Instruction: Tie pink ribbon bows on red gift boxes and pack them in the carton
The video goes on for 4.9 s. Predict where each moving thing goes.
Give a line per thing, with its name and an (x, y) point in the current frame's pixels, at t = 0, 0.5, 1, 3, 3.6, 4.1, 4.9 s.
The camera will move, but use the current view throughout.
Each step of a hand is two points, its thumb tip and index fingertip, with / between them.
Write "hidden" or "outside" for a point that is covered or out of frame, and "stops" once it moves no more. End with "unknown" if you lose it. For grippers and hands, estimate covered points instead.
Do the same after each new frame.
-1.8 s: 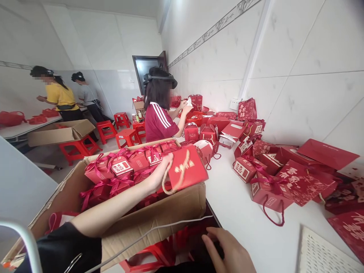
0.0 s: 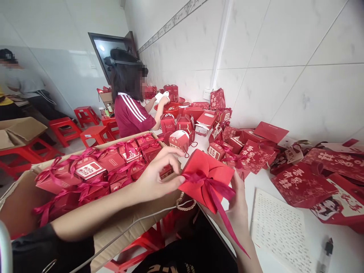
red gift box with gold rope handle: (207, 180) (203, 183) (199, 160) hidden hidden hidden hidden
black and clear pen: (326, 256) (326, 256) (326, 256) (326, 256) outside outside outside
left hand: (183, 177)/(178, 175) (186, 184)/(196, 150) (184, 144)/(193, 146) unknown
right hand: (203, 198)/(232, 168) (209, 189)/(220, 164) (227, 179)/(222, 164) (331, 264)/(341, 269) (322, 271)/(316, 262) (276, 240)/(278, 254) (275, 244)/(280, 265)

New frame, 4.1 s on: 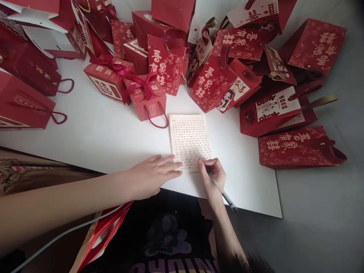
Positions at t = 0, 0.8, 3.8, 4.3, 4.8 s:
red hexagonal gift box with pink bow: (109, 80) (109, 80) (109, 80) (109, 80) (120, 107)
black and clear pen: (222, 191) (227, 176) hidden (217, 161) (217, 161)

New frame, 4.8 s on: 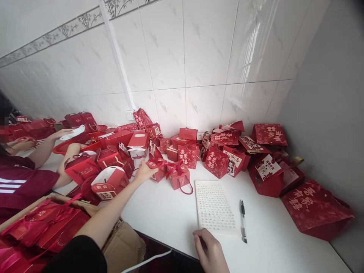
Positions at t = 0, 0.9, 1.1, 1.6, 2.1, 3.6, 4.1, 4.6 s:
red hexagonal gift box with pink bow: (168, 182) (184, 227) (187, 223) (182, 223) (181, 221) (119, 184) (141, 202) (124, 202)
right hand: (196, 236)/(192, 240) (200, 239)/(204, 219) (199, 244)/(208, 219) (183, 250)/(201, 205) (180, 246)/(202, 206) (190, 237)/(188, 231) outside/(173, 219) outside

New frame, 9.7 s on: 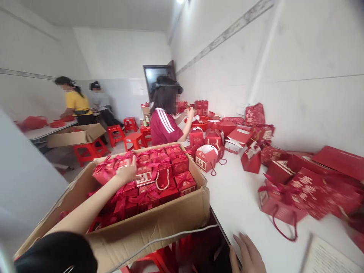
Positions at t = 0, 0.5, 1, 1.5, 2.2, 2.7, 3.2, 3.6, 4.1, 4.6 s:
left hand: (145, 177)/(136, 162) outside outside outside outside outside unknown
right hand: (233, 253)/(234, 241) outside outside outside outside outside outside outside outside outside

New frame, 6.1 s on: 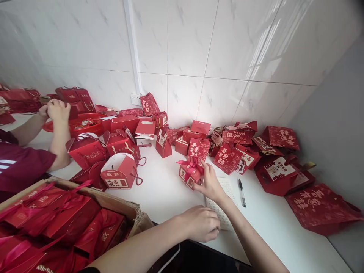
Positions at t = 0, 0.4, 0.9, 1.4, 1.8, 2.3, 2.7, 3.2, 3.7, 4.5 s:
red hexagonal gift box with pink bow: (191, 173) (189, 190) (193, 197) (196, 193) (198, 196) (197, 197) (198, 198) (196, 198) (197, 198) (194, 197)
left hand: (217, 231)/(217, 230) (224, 218)/(225, 222) (193, 182)/(194, 180) (192, 184)/(190, 187) (195, 189)/(198, 190) (198, 190)/(196, 193) (199, 191)/(197, 192) (198, 191)/(196, 192) (198, 191)/(196, 192) (190, 180)/(186, 187)
right hand: (195, 182)/(201, 160) (200, 208)/(201, 174) (207, 210)/(208, 175) (188, 214)/(183, 203) (195, 214)/(191, 212) (196, 219)/(189, 220) (218, 205)/(216, 214) (208, 204)/(212, 221) (219, 188)/(218, 198) (206, 184)/(211, 193)

